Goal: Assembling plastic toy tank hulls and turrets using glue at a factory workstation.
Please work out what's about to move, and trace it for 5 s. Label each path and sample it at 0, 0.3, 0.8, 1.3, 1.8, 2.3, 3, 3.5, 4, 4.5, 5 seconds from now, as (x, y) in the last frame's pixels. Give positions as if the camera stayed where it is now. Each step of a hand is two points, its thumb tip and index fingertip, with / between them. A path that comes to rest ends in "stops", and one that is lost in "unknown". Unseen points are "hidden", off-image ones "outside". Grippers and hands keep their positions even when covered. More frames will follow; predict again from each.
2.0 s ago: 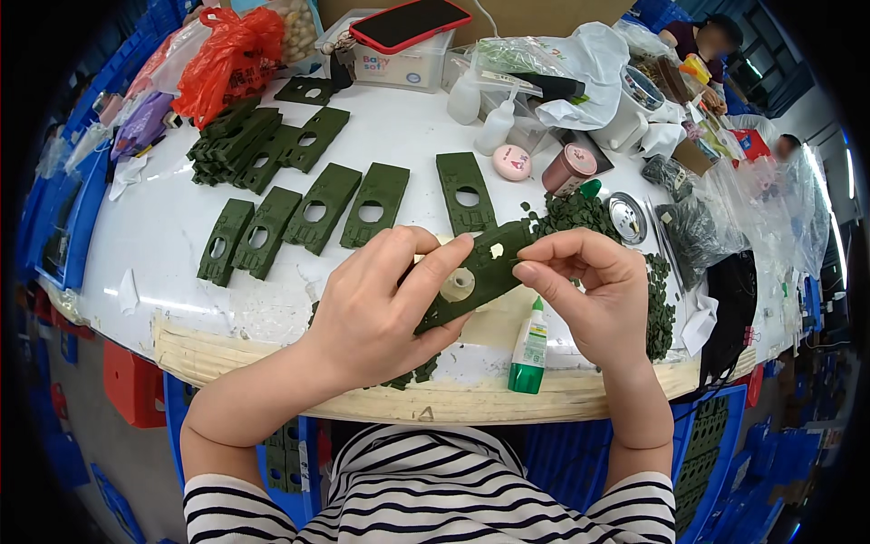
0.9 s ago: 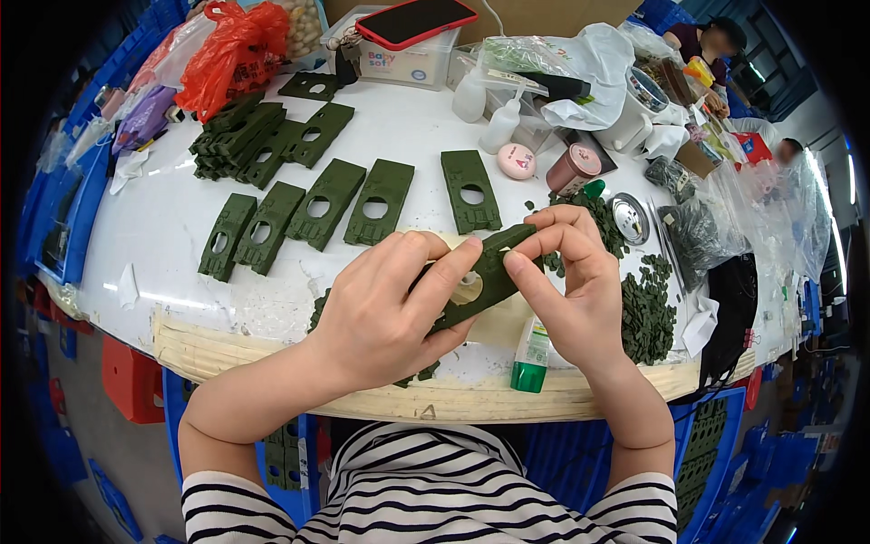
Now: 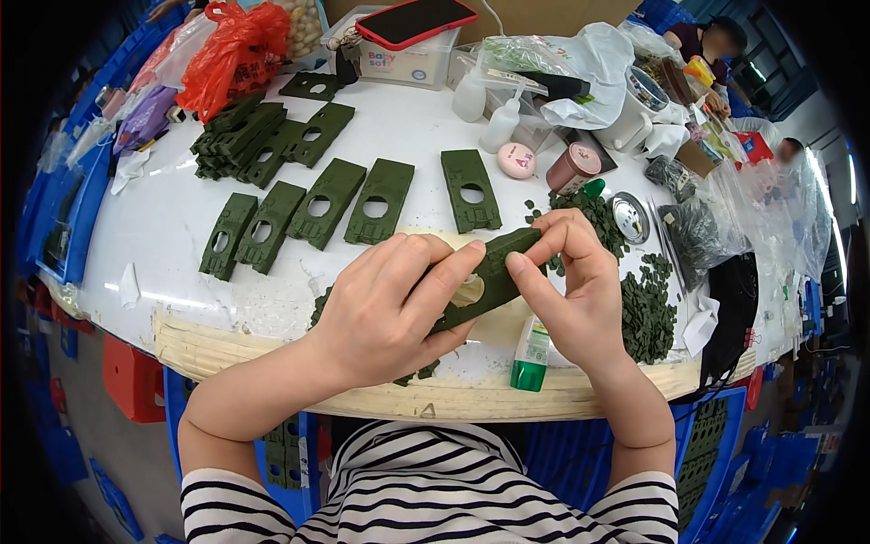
green toy tank hull: (478, 280) (478, 277) (477, 275) (426, 193) (424, 179) (426, 183) (506, 304) (509, 317) (504, 323) stops
small green plastic hatch: (502, 254) (498, 251) (497, 254) (447, 183) (444, 169) (449, 174) hidden hidden hidden hidden hidden
small green plastic piece: hidden hidden hidden hidden (431, 327) (430, 337) (575, 252) (553, 264) (493, 320) (481, 327) (479, 329)
left hand: (453, 312)/(478, 248) (454, 309)/(480, 241) (447, 307)/(477, 233) (419, 234)/(400, 153) (418, 230)/(376, 124) (425, 241)/(393, 141) (466, 350)/(480, 255) (476, 357)/(492, 267) (480, 364)/(502, 280) (480, 363)/(503, 282) (475, 359)/(501, 285)
right hand: (511, 265)/(530, 264) (527, 259)/(539, 253) (529, 250)/(551, 233) (461, 351)/(450, 331) (448, 353)/(447, 347) (463, 358)/(443, 337) (575, 262)/(570, 231) (542, 278)/(550, 264) (498, 329)/(503, 318) (492, 336)/(497, 325) (492, 337)/(501, 325)

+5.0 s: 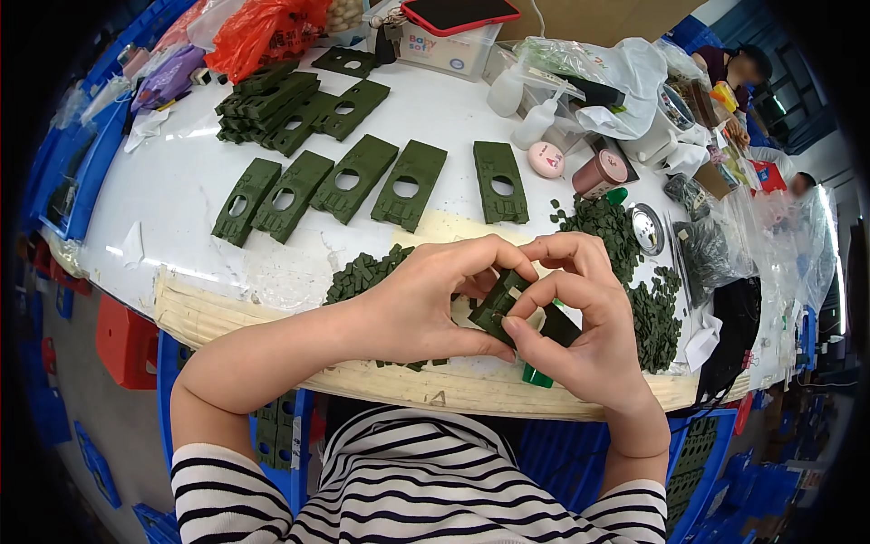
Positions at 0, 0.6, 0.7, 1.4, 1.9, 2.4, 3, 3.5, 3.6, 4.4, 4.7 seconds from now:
green toy tank hull: (525, 316) (525, 315) (525, 315) (532, 300) (487, 407) (483, 302) (472, 263) stops
small green plastic piece: (503, 318) (501, 319) (501, 319) (492, 303) hidden hidden hidden hidden hidden hidden hidden
left hand: (493, 349)/(527, 277) (493, 347)/(527, 279) (494, 346)/(529, 278) (497, 334)/(523, 258) (476, 405)/(555, 286) (511, 286)/(526, 225) (508, 322)/(528, 236) (504, 321)/(524, 240) (505, 325)/(523, 243) (507, 336)/(522, 245) (510, 336)/(523, 244)
right hand: (515, 328)/(526, 317) (512, 326)/(528, 313) (512, 327)/(528, 314) (515, 332)/(506, 306) (535, 421)/(511, 314) (536, 342)/(563, 274) (646, 285)/(652, 285) (628, 302)/(635, 304) (630, 309)/(636, 308) (594, 329)/(596, 325) (596, 332)/(601, 328)

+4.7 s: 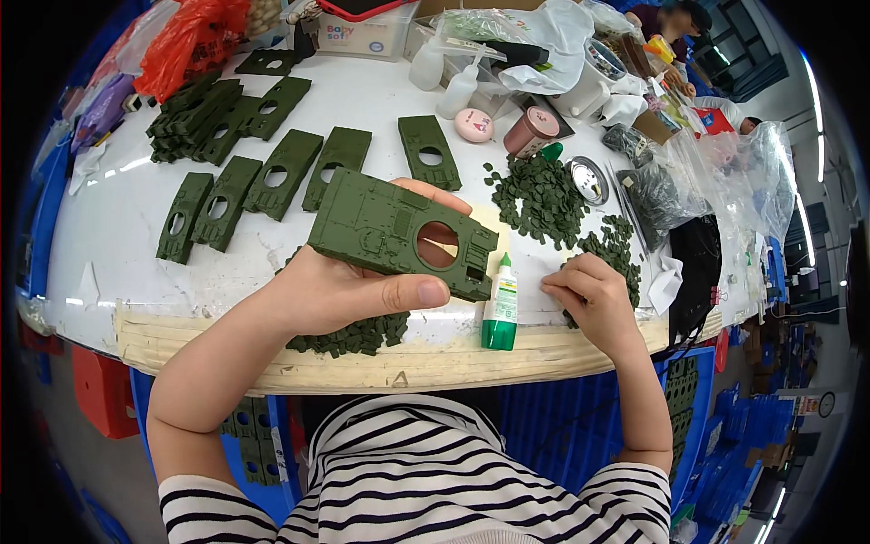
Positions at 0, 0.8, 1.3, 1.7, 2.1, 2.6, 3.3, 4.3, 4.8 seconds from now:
green toy tank hull: (405, 234) (405, 234) (404, 234) (404, 236) (404, 229) (397, 215) (406, 223) (403, 222) (389, 201)
small green plastic piece: hidden hidden (553, 292) (545, 291) (564, 253) (489, 230) (470, 264) (464, 261) (460, 229)
left hand: (450, 299)/(455, 208) (449, 297)/(458, 207) (449, 297)/(456, 209) (449, 300)/(457, 208) (440, 288)/(454, 194) (434, 269)/(441, 193) (441, 276)/(449, 199) (443, 276)/(451, 199) (429, 248)/(434, 168)
right hand: (552, 289)/(556, 283) (554, 292)/(560, 288) (560, 295)/(567, 291) (561, 290)/(565, 287) (574, 259)/(575, 248) (498, 235)/(499, 225) (481, 269)/(486, 261) (477, 267)/(485, 253) (470, 264)/(472, 226)

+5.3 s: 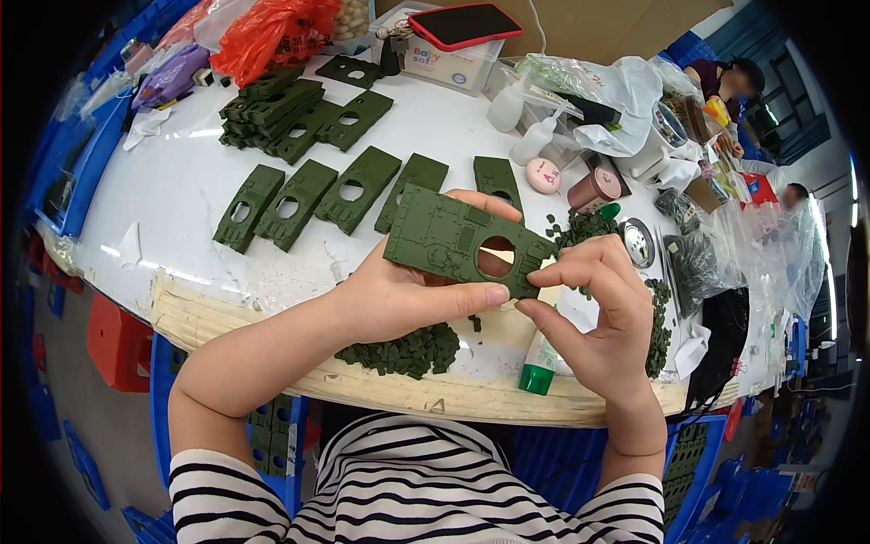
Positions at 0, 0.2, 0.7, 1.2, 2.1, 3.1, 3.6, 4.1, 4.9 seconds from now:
green toy tank hull: (469, 245) (469, 245) (463, 238) (464, 238) (503, 224) (513, 242) (515, 328) (515, 260) (208, 197)
left hand: (497, 298)/(507, 221) (498, 296)/(508, 219) (493, 288)/(505, 215) (489, 293)/(508, 210) (492, 244)/(502, 183) (501, 274)/(511, 203) (496, 340)/(535, 290) (487, 315)/(511, 221) (209, 223)/(193, 211)
right hand: (529, 306)/(540, 281) (526, 305)/(539, 278) (523, 298)/(526, 283) (508, 321)/(548, 238) (522, 304)/(554, 272) (531, 295)/(559, 287) (573, 262)/(543, 254) (580, 236)/(564, 250) (594, 258)/(580, 260)

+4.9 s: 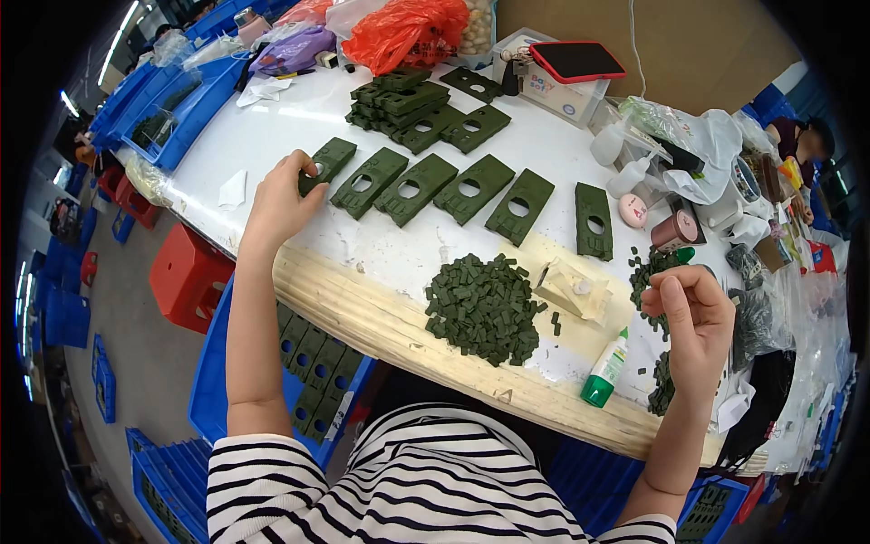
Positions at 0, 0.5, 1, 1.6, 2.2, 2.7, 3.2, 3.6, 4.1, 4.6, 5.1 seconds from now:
green toy tank hull: (326, 165) (343, 166) (352, 156) (249, 202) (252, 366) hidden hidden hidden (256, 371) stops
green toy tank hull: (370, 184) (370, 184) (384, 169) (269, 224) (268, 376) hidden hidden hidden (273, 382) stops
green toy tank hull: (415, 189) (415, 189) (418, 187) (290, 255) (284, 388) hidden hidden hidden (289, 395) stops
green toy tank hull: (473, 189) (473, 189) (473, 189) (473, 189) (473, 189) (473, 189) (455, 185) (436, 138) (211, 341) (232, 344) (230, 347)
green toy tank hull: (521, 207) (521, 207) (521, 207) (521, 207) (521, 207) (521, 207) (534, 192) (473, 165) (224, 345) (246, 353) (243, 357)
left hand: (322, 188)/(308, 174) (332, 170)/(326, 174) (395, 183)/(354, 172) (271, 251)/(247, 241) (277, 397)/(264, 389) (320, 262)/(309, 241) (528, 218)/(504, 179) (448, 202)/(432, 177) (226, 367)/(215, 359) (245, 369)/(239, 364) (219, 360)/(209, 360)
right hand: (666, 281)/(655, 283) (672, 276)/(660, 280) (662, 264)/(654, 270) (674, 250)/(659, 246) (673, 257)/(657, 253) (656, 266)/(647, 271) (657, 268)/(647, 272) (663, 265)/(653, 269) (668, 260)/(655, 262) stops

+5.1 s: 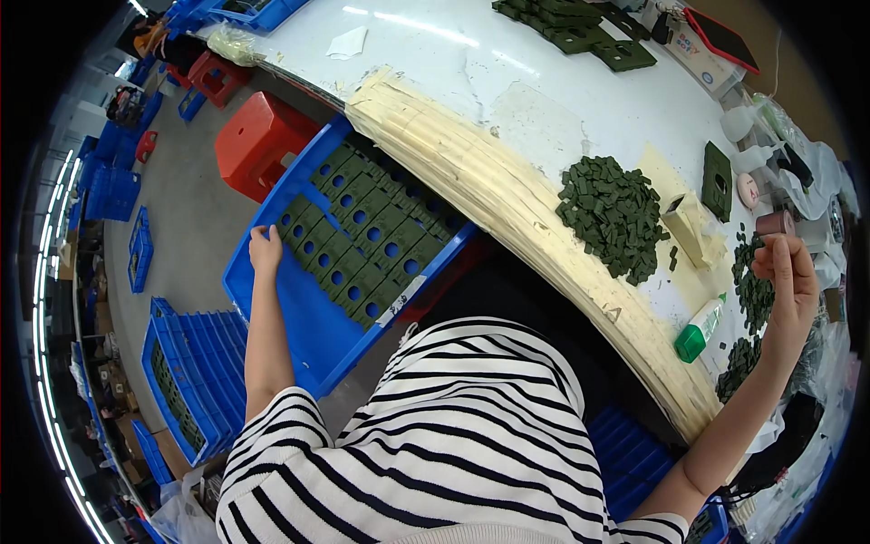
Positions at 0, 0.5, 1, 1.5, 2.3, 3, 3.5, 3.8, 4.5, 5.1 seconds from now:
green toy tank hull: (624, 56) (624, 56) (630, 55) (648, 57) (723, 222) (721, 241) (719, 244) (722, 245) stops
white and green glue bottle: (700, 329) (700, 329) (700, 329) (701, 330) (832, 306) (804, 274) stops
left hand: (275, 226)/(263, 225) (266, 210)/(251, 217) (639, 71)/(632, 45) (652, 77)/(658, 29) (711, 229)/(750, 202) (706, 243)/(729, 221) stops
right hand: (780, 244)/(767, 243) (778, 242)/(765, 240) (780, 244)/(770, 247) (717, 340)/(716, 314) (830, 319)/(821, 285) (801, 276)/(799, 257) (797, 276)/(796, 259) (797, 277)/(796, 259) (803, 277)/(797, 260) (804, 282)/(797, 264)

